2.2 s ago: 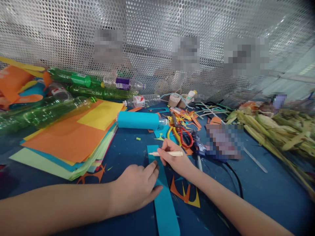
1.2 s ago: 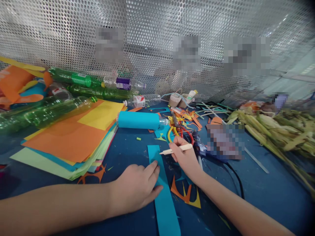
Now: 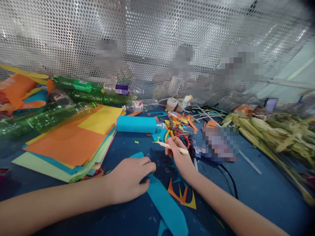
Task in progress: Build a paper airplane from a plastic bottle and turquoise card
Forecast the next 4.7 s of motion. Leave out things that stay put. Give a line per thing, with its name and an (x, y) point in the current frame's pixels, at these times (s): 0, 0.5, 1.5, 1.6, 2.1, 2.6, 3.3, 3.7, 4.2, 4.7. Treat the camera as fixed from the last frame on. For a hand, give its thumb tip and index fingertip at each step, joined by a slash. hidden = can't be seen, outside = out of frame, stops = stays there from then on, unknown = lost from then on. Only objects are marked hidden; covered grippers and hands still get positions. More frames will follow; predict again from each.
turquoise card strip: (157, 191) (153, 156) (165, 187) (164, 187) (165, 188) (162, 189) stops
cream-colored pen: (172, 147) (178, 141) (164, 153) (164, 151) (162, 154) (171, 150) (169, 151) (167, 153) stops
left hand: (146, 178)/(151, 176) (148, 156)/(140, 157) (150, 167)/(154, 160) (150, 168)/(154, 160) (152, 170)/(154, 157) (152, 174)/(155, 162) (152, 177)/(154, 166) stops
right hand: (169, 139)/(169, 145) (184, 134)/(172, 136) (159, 154)/(156, 144) (160, 153)/(156, 143) (158, 155)/(155, 147) (168, 142)/(162, 144) (162, 146)/(168, 152) (161, 148)/(167, 153) stops

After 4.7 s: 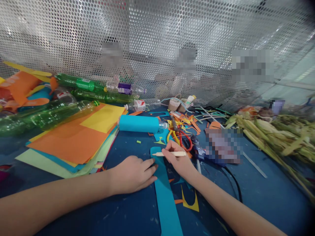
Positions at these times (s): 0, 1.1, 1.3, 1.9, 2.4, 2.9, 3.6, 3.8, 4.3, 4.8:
cream-colored pen: (170, 154) (168, 155) (168, 154) (169, 153) (174, 153) (176, 153) (181, 148) (178, 148) (169, 155) (165, 154)
left hand: (155, 179)/(157, 168) (155, 179)/(157, 167) (155, 179)/(157, 167) (156, 179)/(157, 168) (155, 179)/(157, 167) (155, 179)/(157, 168) (151, 164)/(155, 156) (142, 147)/(148, 143) (146, 153)/(152, 145) (148, 155)/(151, 154)
right hand: (163, 149)/(169, 155) (162, 151)/(167, 156) (161, 150)/(167, 154) (164, 148)/(168, 152) (168, 149)/(174, 152) (171, 149)/(177, 154) (178, 140)/(179, 147) (175, 142)/(176, 146) (166, 149)/(172, 155) (166, 147)/(167, 153)

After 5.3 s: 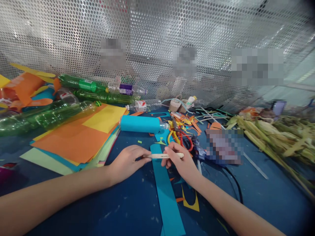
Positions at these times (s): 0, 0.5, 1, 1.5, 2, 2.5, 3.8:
turquoise card strip: (165, 188) (168, 191) (169, 173) (168, 174) (163, 162) (150, 153) (144, 169)
cream-colored pen: (165, 156) (182, 129) (194, 124) (187, 126) stops
scissors with yellow and red handles: (179, 136) (179, 136) (179, 136) (179, 135) (180, 132) (203, 134) (173, 170)
left hand: (150, 159)/(152, 157) (156, 179)/(164, 167) (157, 172)/(156, 165) (156, 170)/(162, 157) (151, 161)/(153, 158) (155, 148)/(150, 146) (149, 138)/(151, 140)
right hand: (165, 148)/(168, 157) (176, 140)/(173, 135) (190, 136)/(184, 129) (182, 138)/(183, 132) (184, 138)/(183, 132) (184, 134)/(180, 137) (169, 171)/(163, 179)

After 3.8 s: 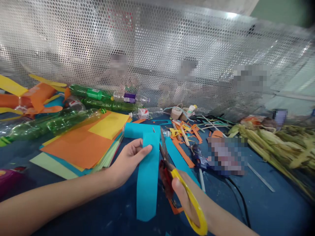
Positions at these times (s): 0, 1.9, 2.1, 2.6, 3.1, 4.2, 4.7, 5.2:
turquoise card strip: (148, 174) (155, 177) (155, 177) (148, 175) (140, 170) (144, 150) (132, 142) (124, 148)
scissors with yellow and red handles: (174, 174) (170, 173) (170, 173) (171, 170) (172, 168) (178, 164) (174, 178) (165, 186)
left hand: (153, 146)/(154, 147) (154, 149)/(156, 143) (154, 149)/(156, 144) (150, 142)/(153, 142) (149, 139)/(147, 145) (166, 178)/(169, 180) (146, 158)/(152, 151) (143, 145)/(143, 161)
right hand: (171, 176)/(166, 186) (165, 174)/(168, 188) (164, 174)/(167, 188) (165, 173)/(173, 185) (165, 171)/(176, 182) (175, 167)/(179, 181) (180, 183)/(172, 192) (169, 202)/(161, 201)

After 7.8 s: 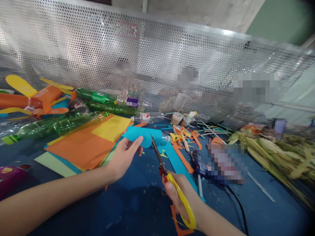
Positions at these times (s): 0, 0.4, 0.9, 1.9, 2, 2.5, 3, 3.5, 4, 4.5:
turquoise card strip: (135, 134) (135, 132) (137, 131) (141, 133) stops
left hand: (142, 138)/(143, 145) (142, 137)/(143, 140) (141, 135)/(142, 137) (148, 142)/(144, 143) (148, 143)/(145, 144) (148, 144)/(147, 142) (148, 145)/(148, 142) (148, 144)/(147, 142) stops
right hand: (165, 181)/(169, 192) (163, 180)/(168, 190) (162, 178)/(170, 190) (171, 188)/(165, 194) (171, 188)/(165, 194) (171, 188)/(166, 192) (171, 184)/(168, 192) (172, 184)/(171, 193) (168, 182)/(173, 190) (166, 180)/(171, 189)

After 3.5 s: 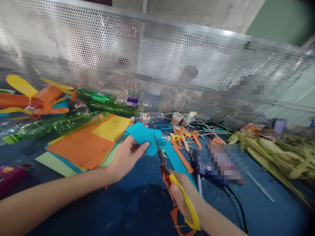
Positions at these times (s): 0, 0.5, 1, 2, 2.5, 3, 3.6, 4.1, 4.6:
turquoise card strip: (141, 134) (141, 133) (142, 133) (163, 186) (156, 191) (156, 182) (153, 179) (154, 179) (158, 179)
scissors with yellow and red handles: (170, 176) (170, 175) (170, 174) (180, 157) (174, 162) (174, 170) (171, 174) stops
left hand: (148, 144)/(147, 141) (148, 142)/(146, 141) (148, 142)/(146, 142) (155, 158)/(161, 156) (153, 155)/(158, 152) (151, 148)/(153, 152) (150, 147)/(151, 153) (151, 147)/(150, 154) (152, 148)/(153, 153)
right hand: (171, 183)/(170, 192) (167, 181)/(172, 189) (166, 180)/(171, 188) (163, 171)/(173, 170) (166, 162)/(168, 172) (172, 170)/(174, 186) (167, 177)/(172, 190) (167, 179)/(171, 192) (168, 176)/(173, 188)

